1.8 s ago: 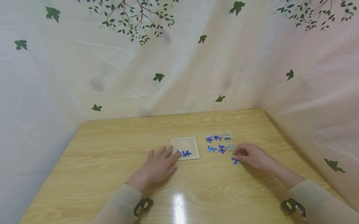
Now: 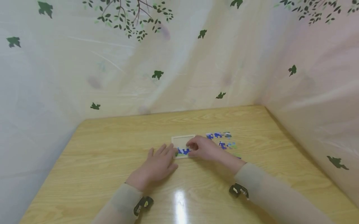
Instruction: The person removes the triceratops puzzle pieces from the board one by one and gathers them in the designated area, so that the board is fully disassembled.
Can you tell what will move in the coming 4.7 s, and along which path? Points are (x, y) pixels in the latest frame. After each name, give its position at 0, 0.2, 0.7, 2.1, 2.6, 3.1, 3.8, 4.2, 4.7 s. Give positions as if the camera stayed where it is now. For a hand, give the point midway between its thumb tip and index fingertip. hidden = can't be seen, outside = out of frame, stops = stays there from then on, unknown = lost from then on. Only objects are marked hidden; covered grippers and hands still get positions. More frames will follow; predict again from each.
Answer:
blue puzzle piece: (186, 152) (186, 152) (187, 151) (185, 151) (185, 150) (186, 150) (187, 150) (192, 145) (211, 144)
right hand: (188, 150) (188, 151) (188, 152) (186, 149) (187, 147) (188, 146) (188, 145) (195, 141) (213, 141)

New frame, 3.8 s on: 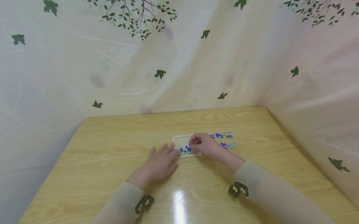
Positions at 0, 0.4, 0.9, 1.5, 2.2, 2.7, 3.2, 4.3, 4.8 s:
blue puzzle piece: (188, 149) (194, 145) (213, 144) (224, 154) (225, 158) (225, 159) (226, 159) hidden hidden
right hand: (190, 145) (197, 141) (215, 141) (227, 151) (228, 157) (228, 158) (228, 158) (190, 147) (184, 149)

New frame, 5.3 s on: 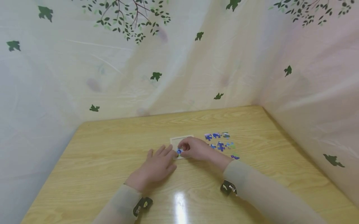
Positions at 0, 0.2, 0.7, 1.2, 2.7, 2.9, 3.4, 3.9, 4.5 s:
blue and light green corner puzzle piece: (179, 152) (179, 152) (179, 152) (180, 151) (211, 156) (212, 158) stops
right hand: (180, 152) (181, 152) (181, 152) (181, 151) (211, 152) (211, 155) (211, 156) (212, 157) unknown

